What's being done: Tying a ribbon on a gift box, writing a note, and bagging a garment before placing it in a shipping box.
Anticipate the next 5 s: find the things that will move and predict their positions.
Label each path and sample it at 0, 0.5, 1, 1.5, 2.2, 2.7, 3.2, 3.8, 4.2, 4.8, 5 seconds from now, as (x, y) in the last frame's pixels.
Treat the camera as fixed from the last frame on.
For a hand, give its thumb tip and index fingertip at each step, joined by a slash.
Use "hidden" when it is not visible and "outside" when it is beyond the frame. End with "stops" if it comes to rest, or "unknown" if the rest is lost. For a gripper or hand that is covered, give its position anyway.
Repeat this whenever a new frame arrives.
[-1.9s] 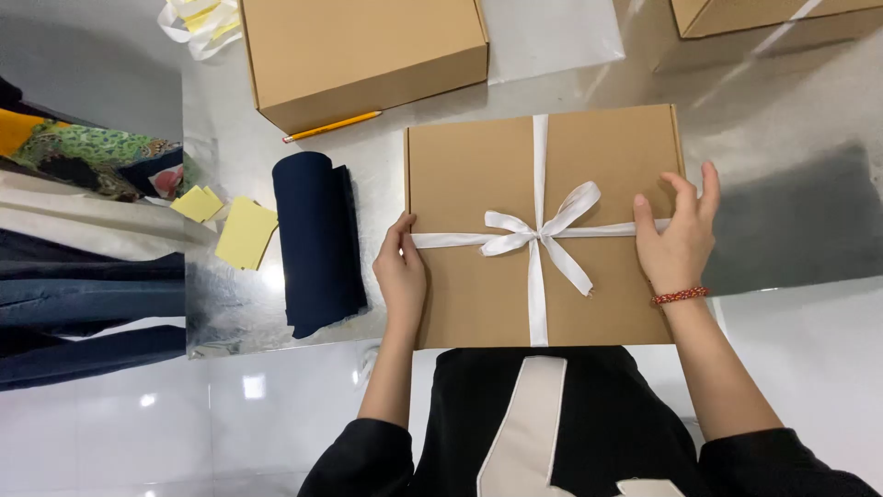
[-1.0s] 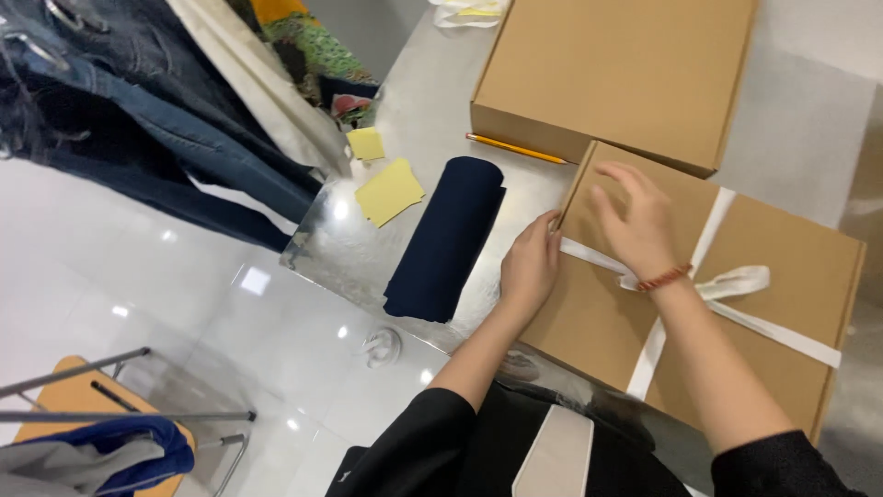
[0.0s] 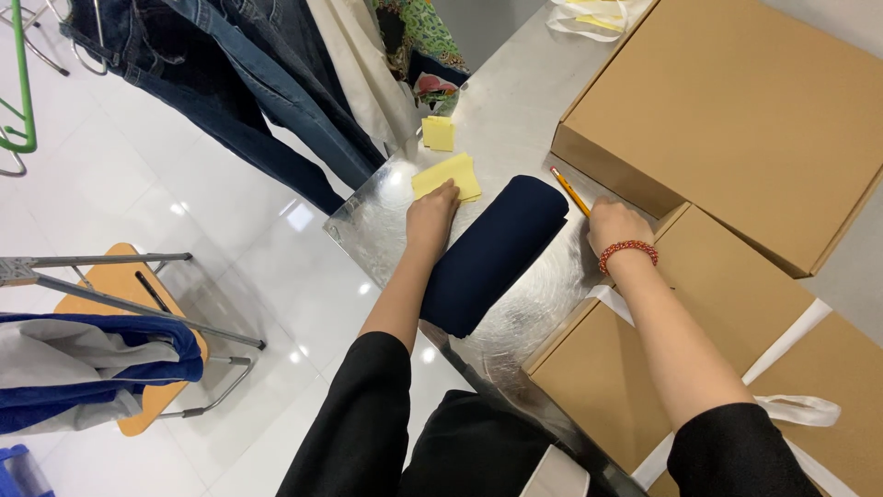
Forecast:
yellow pencil with pink eraser: (578, 202) (573, 191) (562, 193) (561, 187) (508, 214) (488, 210) (497, 211) (732, 331) (765, 442) (813, 485) (854, 495)
yellow note sheet: (444, 179) (445, 178) (454, 184) (455, 179) (450, 180) (448, 177) (460, 176) (616, 321) (656, 381) (704, 487) outside
left hand: (458, 202)/(459, 191) (453, 194)/(453, 192) (461, 193)/(449, 192) (468, 204)/(461, 194) (464, 201)/(462, 197) (452, 191)/(452, 189) (445, 186)/(449, 188) (598, 328)/(584, 309) (654, 401)/(607, 303) (720, 489)/(747, 469) outside/(782, 493)
right hand: (605, 225)/(604, 219) (592, 220)/(592, 208) (582, 215)/(584, 208) (570, 204)/(569, 196) (512, 218)/(510, 215) (500, 218)/(497, 220) (499, 214)/(494, 209) (665, 327)/(667, 314) (685, 430)/(707, 424) (752, 477)/(789, 457) (780, 485)/(800, 471)

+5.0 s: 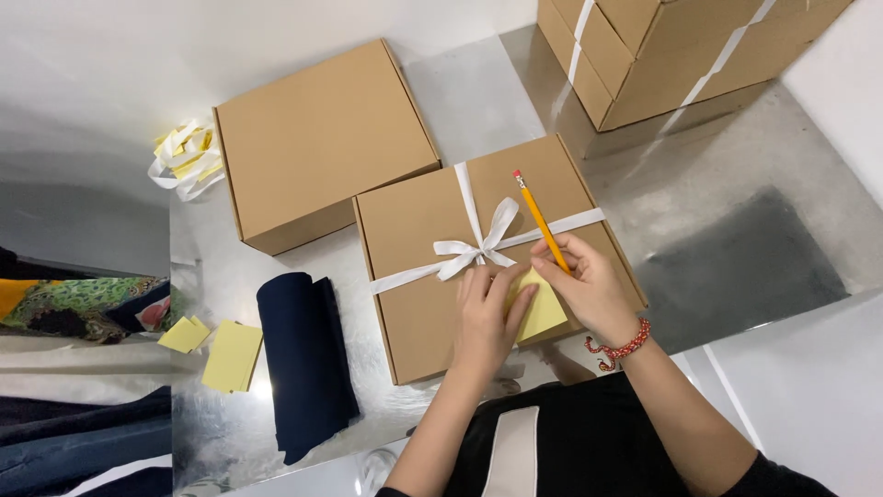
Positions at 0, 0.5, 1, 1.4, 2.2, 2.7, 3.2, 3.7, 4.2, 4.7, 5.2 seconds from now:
yellow pencil with pink eraser: (545, 228) (527, 241) (547, 234) (542, 248) (541, 239) (550, 234) (546, 244) (551, 244) (550, 237) (548, 235) (568, 222)
yellow note sheet: (534, 302) (524, 292) (541, 295) (536, 296) (546, 301) (550, 301) (550, 304) (550, 302) (546, 300) (547, 300) (565, 289)
left hand: (534, 289)/(528, 268) (525, 271)/(519, 260) (534, 269)/(531, 259) (535, 268)/(531, 264) (528, 267)/(528, 279) (535, 271)/(534, 294) (537, 276)/(535, 295) (536, 278)/(537, 294) (539, 279)/(535, 288) (538, 277)/(532, 288) (545, 280)/(538, 300)
right hand: (535, 262)/(534, 244) (527, 265)/(523, 252) (547, 271)/(543, 254) (543, 272)/(539, 261) (545, 266)/(547, 262) (549, 261)/(552, 257) (547, 268)/(543, 256) (554, 268)/(552, 265) (556, 261)/(555, 263) (554, 262)/(553, 259) (568, 250)/(569, 249)

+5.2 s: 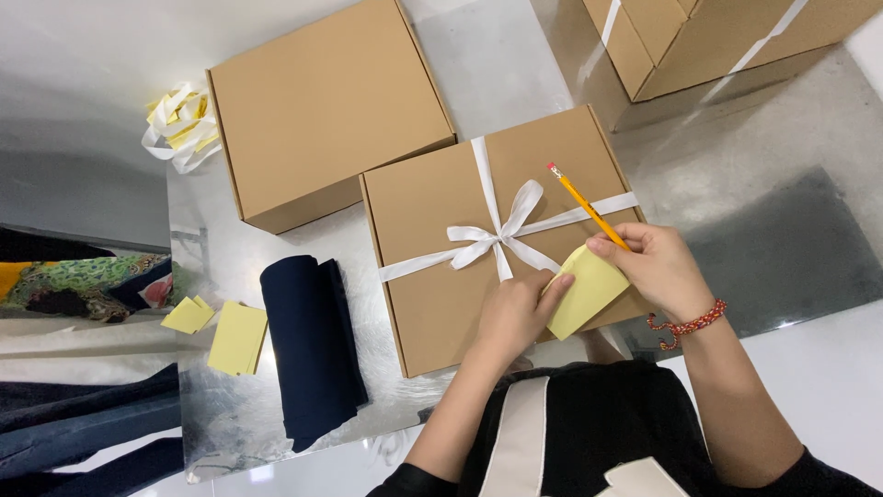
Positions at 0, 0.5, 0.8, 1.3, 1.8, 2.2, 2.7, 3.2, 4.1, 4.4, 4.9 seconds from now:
yellow pencil with pink eraser: (593, 214) (632, 207) (672, 192) (646, 191) (671, 212) (619, 210) (620, 209) (623, 208) (631, 202) (643, 195) (640, 200)
yellow note sheet: (586, 289) (608, 279) (626, 259) (618, 251) (593, 262) stops
left hand: (566, 280)/(555, 299) (578, 281)/(550, 308) (568, 259)/(564, 238) (598, 266)/(608, 246) (569, 269)/(575, 253) (560, 275)/(567, 265) (560, 274)/(567, 264) (560, 274)/(567, 265) (564, 278)/(572, 260) (573, 274)/(581, 255) (569, 273)/(579, 256)
right hand: (591, 245)/(593, 243) (623, 236)/(621, 235) (656, 223)/(657, 215) (629, 209)/(636, 210) (585, 211)/(593, 219) (558, 219)/(572, 240) (564, 218)/(576, 238) (574, 217)/(582, 238) (583, 216)/(590, 234) (589, 209)/(597, 226) (586, 210)/(592, 227)

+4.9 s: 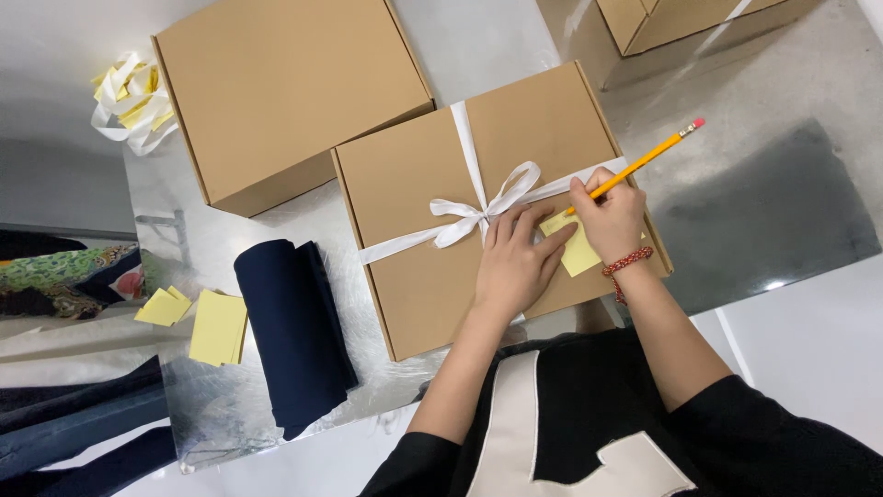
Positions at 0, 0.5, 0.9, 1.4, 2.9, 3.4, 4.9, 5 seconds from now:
yellow pencil with pink eraser: (635, 167) (634, 166) (636, 165) (638, 162) (649, 158) (662, 162) (663, 160) (654, 162)
right hand: (577, 180)/(584, 198) (580, 182)/(588, 199) (584, 180)/(590, 198) (585, 179)/(591, 197) (595, 174)/(600, 195) (602, 171)/(606, 193) (607, 171)/(612, 195) (594, 176)/(600, 199)

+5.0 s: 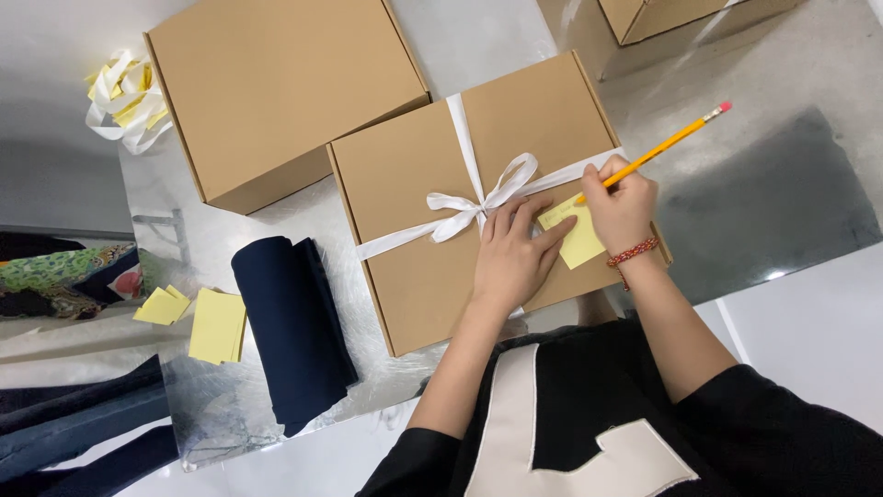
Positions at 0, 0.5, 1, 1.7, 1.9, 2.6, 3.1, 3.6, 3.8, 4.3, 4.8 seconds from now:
yellow pencil with pink eraser: (653, 153) (606, 163) (611, 165) (615, 161) (618, 161) (648, 160) (673, 127) (621, 158) (623, 157) (664, 51) (550, 51)
yellow note sheet: (589, 225) (591, 225) (590, 225) (590, 226) (590, 226) (591, 226) (591, 224) (590, 223) (591, 224) (599, 141) (527, 127)
left hand: (559, 242)/(570, 224) (549, 249)/(564, 241) (548, 248)/(565, 238) (549, 246)/(568, 235) (548, 245)/(569, 235) (549, 247)/(569, 234) (548, 247)/(568, 235) (548, 247)/(568, 234) (548, 246)/(566, 233) (515, 224)/(514, 198) (504, 222)/(507, 203)
right hand: (592, 169)/(598, 192) (554, 191)/(569, 212) (562, 187)/(575, 209) (567, 188)/(579, 208) (572, 187)/(582, 207) (585, 174)/(591, 194) (649, 160)/(626, 171) (618, 189)/(618, 182) (619, 189)/(619, 181) (646, 98)/(647, 107) (547, 89)/(550, 87)

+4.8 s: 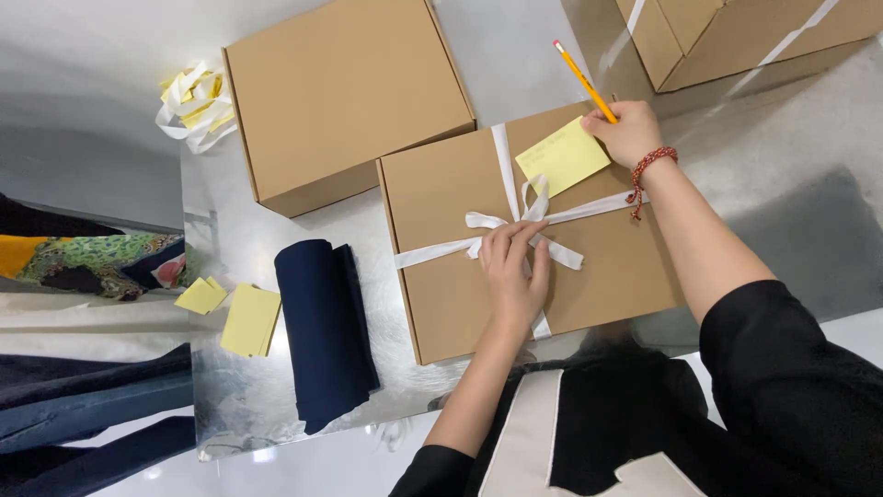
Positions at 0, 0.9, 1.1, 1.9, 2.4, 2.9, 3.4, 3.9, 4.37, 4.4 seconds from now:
yellow pencil with pink eraser: (590, 90) (573, 105) (571, 105) (527, 109) (559, 98) (584, 85) (576, 93) (577, 99) (557, 111) (562, 107)
left hand: (541, 241)/(545, 223) (526, 195)/(516, 172) (528, 195)/(520, 175) (528, 195)/(528, 181) (528, 195)/(526, 181) (530, 198)/(528, 182) (533, 198)/(531, 185) stops
right hand: (585, 124)/(587, 122) (572, 132)/(576, 132) (573, 132)/(577, 132) (517, 145)/(553, 136) (551, 132)/(586, 120) (582, 107)/(599, 116) (566, 138)/(596, 124) (571, 161)/(599, 135) (539, 171)/(585, 139) (541, 167)/(588, 136)

